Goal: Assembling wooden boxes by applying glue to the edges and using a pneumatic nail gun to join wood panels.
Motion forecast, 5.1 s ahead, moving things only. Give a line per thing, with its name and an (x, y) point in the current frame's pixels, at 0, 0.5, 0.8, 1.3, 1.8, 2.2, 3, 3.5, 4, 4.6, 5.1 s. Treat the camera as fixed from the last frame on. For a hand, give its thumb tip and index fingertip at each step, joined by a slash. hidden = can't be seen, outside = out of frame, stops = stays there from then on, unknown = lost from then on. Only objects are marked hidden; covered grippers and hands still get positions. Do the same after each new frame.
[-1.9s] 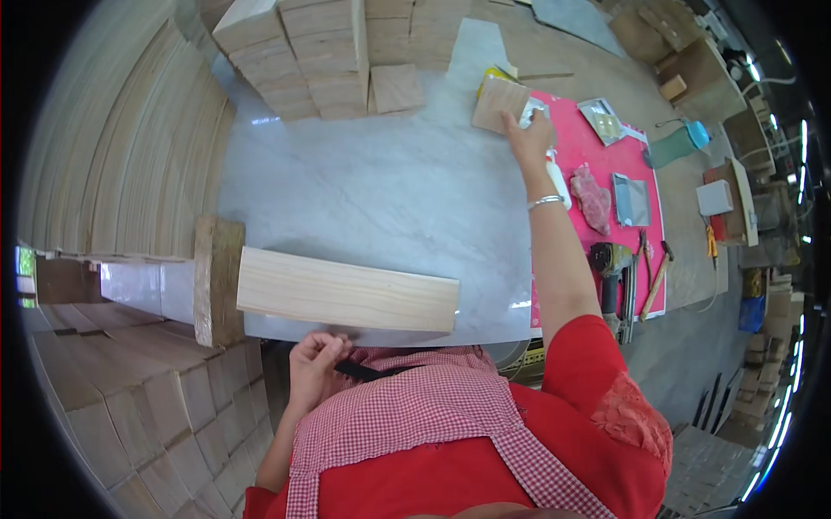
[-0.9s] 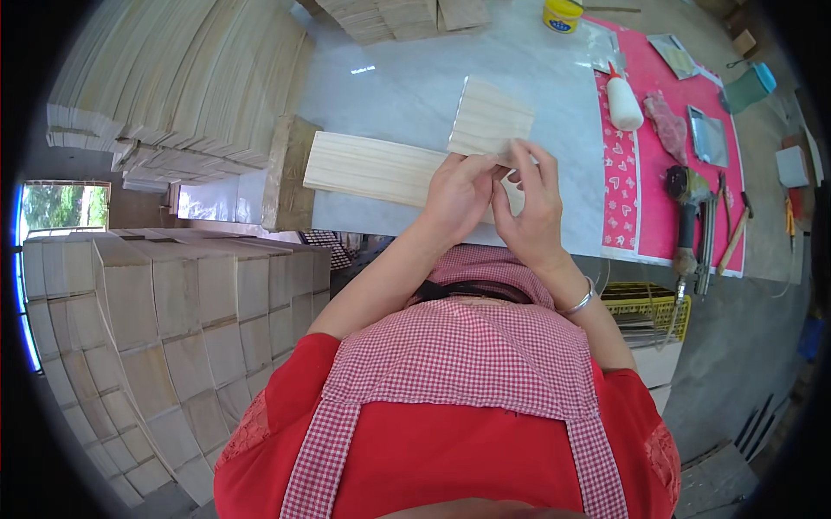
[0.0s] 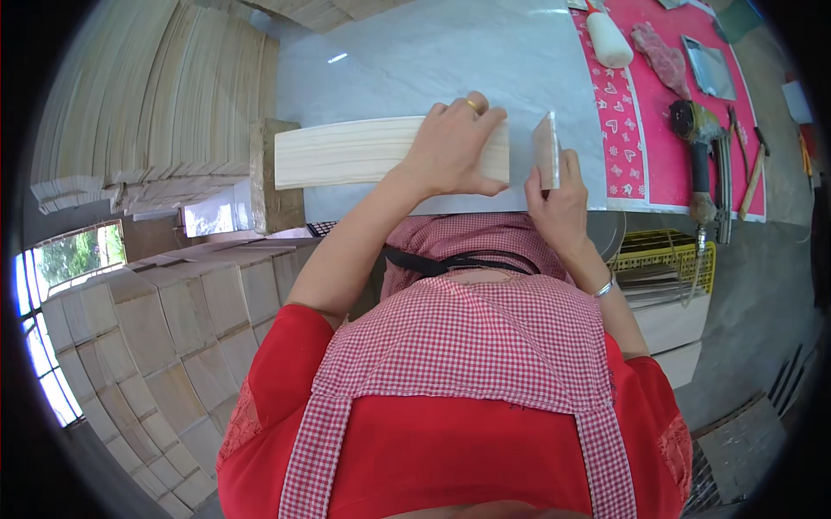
long wooden panel with attached end piece: (392, 151) (390, 138) (396, 133) (398, 133) (398, 133) (397, 134) (398, 136) (396, 135) (397, 139) (392, 131) (380, 133)
small square wooden panel: (547, 151) (511, 134) (513, 131) (511, 132) (510, 132) (509, 136) (508, 136) (509, 134) (512, 135) (500, 128) (474, 114)
left hand: (497, 187)/(501, 117) (497, 175)/(499, 89) (503, 170)/(504, 88) (503, 173)/(503, 88) (503, 173)/(501, 90) (501, 176)/(501, 92) (496, 171)/(497, 91) (497, 174)/(496, 93) (500, 170)/(497, 90) (490, 150)/(493, 82) (480, 148)/(485, 85)
right hand: (535, 171)/(548, 133) (500, 166)/(518, 112) (498, 170)/(517, 113) (498, 171)/(516, 114) (497, 171)/(516, 114) (497, 172)/(515, 115) (507, 182)/(518, 155) (499, 194)/(527, 111) (563, 206)/(579, 159) (581, 105)/(593, 90) (471, 107)/(482, 101)

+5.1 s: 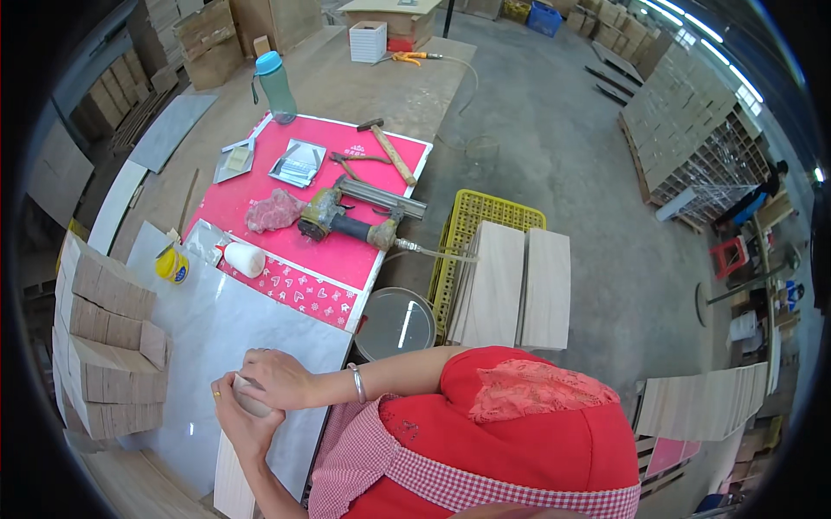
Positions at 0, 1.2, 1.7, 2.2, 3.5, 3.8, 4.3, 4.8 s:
long wooden panel with attached end piece: (239, 457) (249, 447) (243, 442) (244, 437) (245, 442) (247, 443) (246, 449) (270, 426)
small square wooden panel: (253, 394) hidden hidden hidden hidden hidden (289, 397) (262, 338)
pneumatic nail gun: (345, 222) (342, 203) (288, 272) (261, 373) (214, 365) (210, 377) (263, 246) (323, 219)
left hand: (277, 406)/(236, 377) (287, 391)/(239, 364) (291, 385)/(237, 357) (292, 384)/(239, 356) (291, 381)/(243, 366) (292, 383)/(244, 369) (236, 422)/(212, 417) (293, 420)/(280, 416)
right hand: (249, 393)/(249, 382) (363, 223)/(357, 192) (320, 270)/(316, 250) (298, 347)/(271, 327) (251, 324)/(231, 304) (248, 328)/(226, 310) (308, 228)/(298, 205) (354, 210)/(339, 189)

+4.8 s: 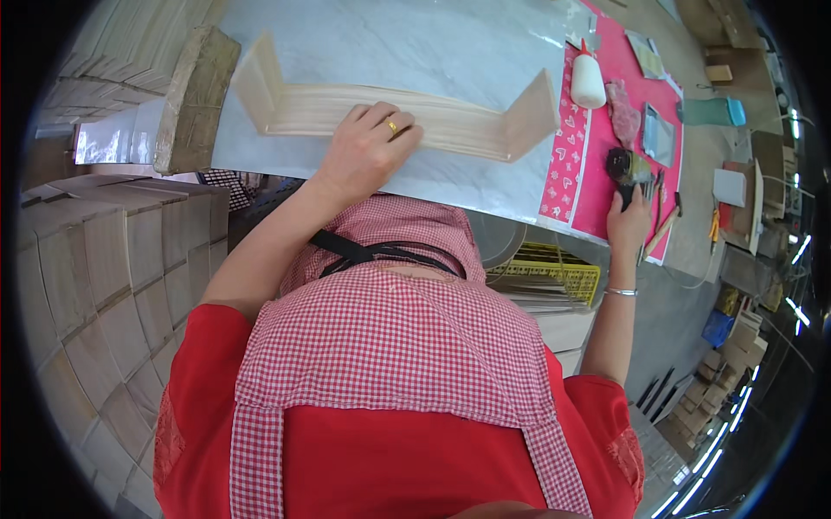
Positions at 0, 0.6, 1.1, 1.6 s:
long wooden panel with attached end piece: (390, 117) (393, 124) (421, 107) (415, 112)
small square wooden panel: (530, 117) (536, 140) (546, 135) (558, 129)
white glue bottle with red nozzle: (587, 79) (602, 87) (500, 78) (373, 108)
left hand: (407, 149)/(414, 132) (433, 154)/(439, 103) (461, 142)/(461, 91) (453, 130)/(459, 99)
right hand: (619, 197)/(638, 183) (592, 79)/(618, 90) (522, 92)/(551, 67) (378, 130)/(422, 59)

